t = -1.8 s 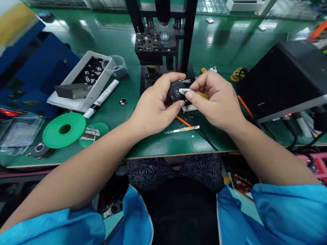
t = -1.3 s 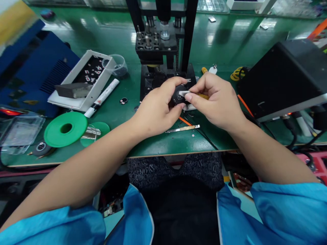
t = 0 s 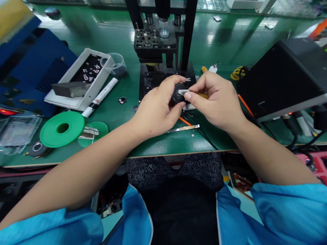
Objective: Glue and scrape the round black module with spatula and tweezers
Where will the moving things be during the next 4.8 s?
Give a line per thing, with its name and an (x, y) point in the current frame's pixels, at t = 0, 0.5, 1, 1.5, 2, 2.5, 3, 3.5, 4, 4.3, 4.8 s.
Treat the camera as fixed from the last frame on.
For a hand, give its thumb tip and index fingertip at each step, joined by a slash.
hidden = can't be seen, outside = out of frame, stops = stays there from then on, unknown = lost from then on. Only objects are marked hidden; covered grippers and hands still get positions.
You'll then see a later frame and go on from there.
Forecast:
left hand: (178, 108)/(187, 82) (180, 106)/(189, 82) (185, 103)/(186, 78) (185, 104)/(186, 79) (179, 106)/(185, 80) (175, 108)/(189, 88) (176, 106)/(188, 87) (177, 108)/(187, 88) (178, 108)/(188, 88) stops
right hand: (182, 94)/(193, 97) (182, 92)/(193, 95) (183, 91)/(194, 93) (187, 95)/(189, 96) (190, 97)/(188, 99) (188, 100)/(188, 105) (186, 100)/(187, 103) (190, 99)/(188, 105) stops

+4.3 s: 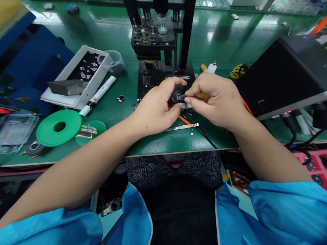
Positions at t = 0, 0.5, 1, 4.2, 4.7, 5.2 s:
round black module: (178, 95) (179, 95) (179, 93) (103, 113) (156, 135) (161, 135)
yellow-handled scraper knife: (194, 97) (194, 97) (194, 91) (197, 92) (220, 109) (211, 112)
left hand: (176, 107)/(187, 86) (177, 108)/(189, 87) (178, 106)/(189, 84) (119, 109)/(117, 108) (162, 147)/(160, 128) (159, 148)/(159, 127)
right hand: (188, 98)/(188, 103) (188, 99)/(187, 104) (185, 93)/(189, 94) (185, 94)/(184, 95) (213, 110)/(206, 108) (208, 112)/(206, 112)

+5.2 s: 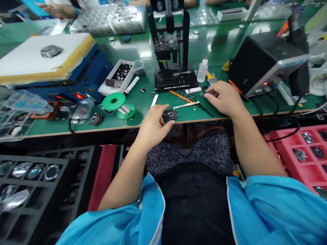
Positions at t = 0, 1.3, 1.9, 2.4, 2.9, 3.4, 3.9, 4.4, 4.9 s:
round black module: (171, 116) (172, 117) (172, 119) (171, 119) (170, 116) (152, 102) (166, 109) (166, 120) (164, 117)
white pen-shaped tool: (154, 101) (152, 101) (154, 94) (168, 92) (190, 100) (191, 101) (178, 118) (191, 100) (186, 104)
left hand: (170, 121)/(170, 107) (147, 109)/(147, 110) (167, 100)/(162, 101) (174, 102)/(170, 104) (181, 118)/(180, 109) (150, 94)/(150, 100) (164, 102)/(162, 104) (168, 124)/(169, 116) (167, 122)/(167, 110)
right hand: (206, 96)/(205, 96) (227, 80)/(221, 85) (171, 120)/(169, 111) (171, 119)/(172, 110) (183, 103)/(181, 103) (186, 107)/(182, 101) (166, 122)/(163, 123) (191, 97)/(181, 100) (176, 111)/(179, 107)

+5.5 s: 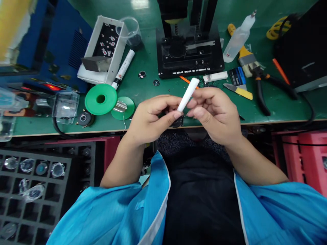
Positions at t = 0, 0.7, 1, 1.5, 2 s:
white pen-shaped tool: (188, 96) (179, 97) (179, 97) (179, 99) (179, 103)
left hand: (187, 117)/(188, 110) (187, 115)/(175, 112) (187, 116)/(176, 113) (187, 117)/(176, 114) (187, 118)/(176, 116)
right hand: (190, 115)/(188, 99) (188, 130)/(187, 127) (188, 129)/(188, 127) (188, 129)/(187, 128) (205, 127)/(200, 127)

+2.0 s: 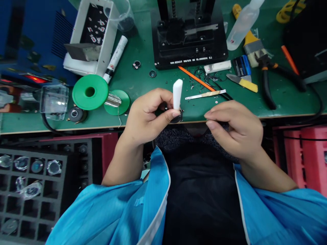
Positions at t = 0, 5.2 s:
black and orange pliers: (267, 67) (224, 78)
right hand: (205, 122)/(201, 122) (217, 103)/(202, 42)

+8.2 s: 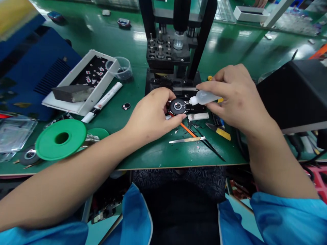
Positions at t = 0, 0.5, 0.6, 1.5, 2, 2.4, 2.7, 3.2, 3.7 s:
right hand: (205, 94)/(195, 91) (207, 93)/(194, 90) (207, 93)/(193, 90) (208, 88)/(195, 83) (210, 89)/(194, 83) (209, 88)/(195, 83) (208, 89)/(195, 85) stops

